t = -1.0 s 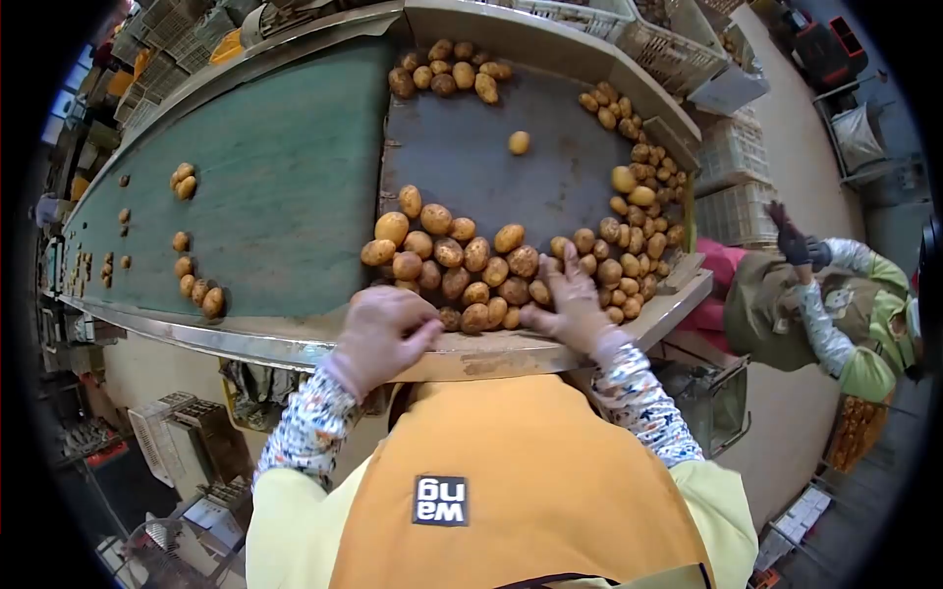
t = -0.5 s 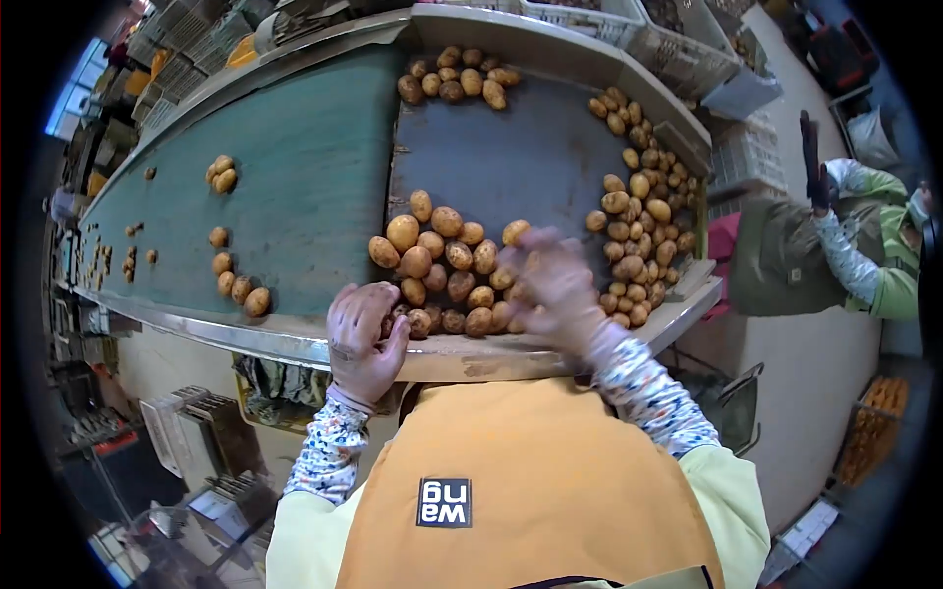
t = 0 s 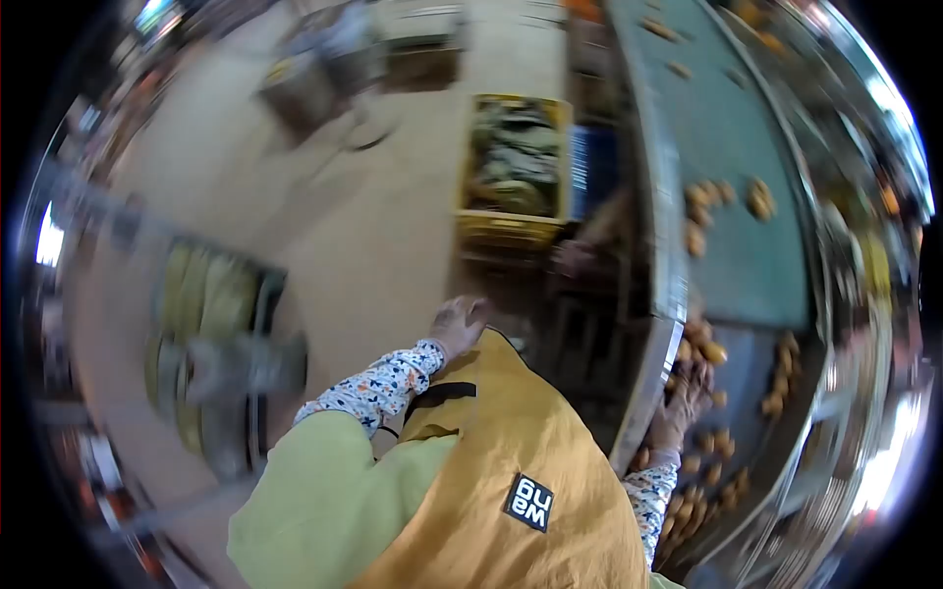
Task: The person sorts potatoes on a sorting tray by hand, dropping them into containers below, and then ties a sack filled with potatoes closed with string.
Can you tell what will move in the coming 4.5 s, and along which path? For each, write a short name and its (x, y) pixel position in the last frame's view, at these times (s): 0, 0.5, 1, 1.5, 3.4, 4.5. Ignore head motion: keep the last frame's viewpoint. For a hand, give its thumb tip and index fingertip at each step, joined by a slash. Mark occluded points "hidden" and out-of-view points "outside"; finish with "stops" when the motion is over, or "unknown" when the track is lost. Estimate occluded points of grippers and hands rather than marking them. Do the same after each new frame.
grey woven sack of potatoes: hidden (244, 365) (244, 365) (243, 376) (176, 312) (182, 329)
left hand: (480, 320)/(479, 303) (351, 471)/(354, 467) (244, 422)/(247, 428) (188, 390)/(178, 387) (128, 352)/(131, 350) (122, 358)/(123, 357)
right hand: (663, 386)/(692, 360) (619, 297)/(643, 280) (375, 313)/(394, 297) (188, 355)/(184, 342) (135, 282)/(137, 285) (132, 283)/(134, 286)

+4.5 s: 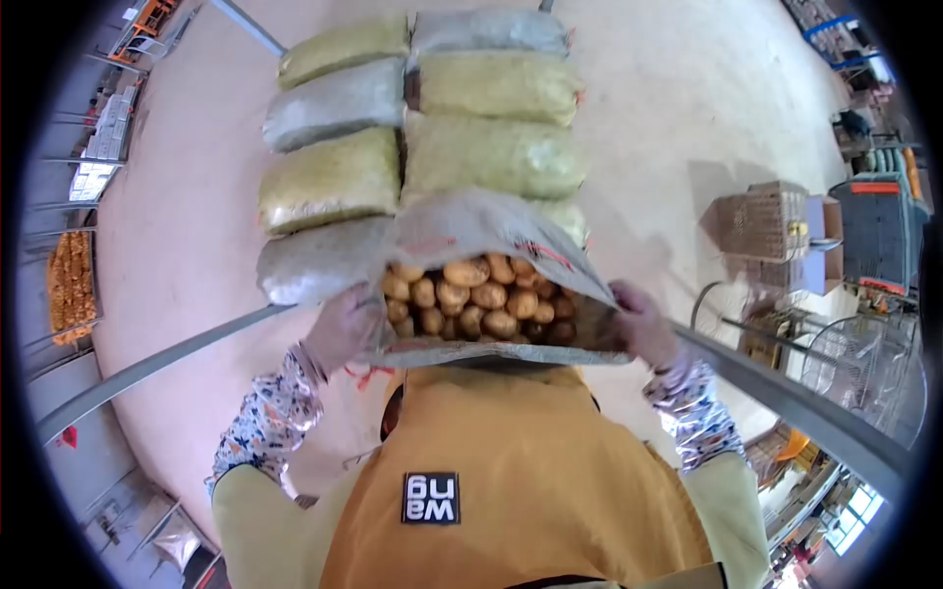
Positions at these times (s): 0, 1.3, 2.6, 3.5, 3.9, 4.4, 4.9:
grey woven sack of potatoes: (486, 287) (465, 253) (482, 286) (481, 265) (485, 253) stops
red string: (362, 374) (549, 306) (462, 324) (503, 294) (450, 273) (464, 275) (480, 286)
left hand: (377, 315)/(381, 305) (475, 350)/(478, 332) (381, 361)/(369, 372) (477, 325)/(478, 310) (472, 302)/(476, 292) (470, 322)/(469, 310) (468, 318)/(459, 300)
right hand: (603, 316)/(591, 300) (463, 383)/(456, 365) (560, 266)/(560, 277) (492, 327)/(500, 342) (461, 329)/(466, 290) (478, 304)/(482, 296) (479, 310)/(468, 315)

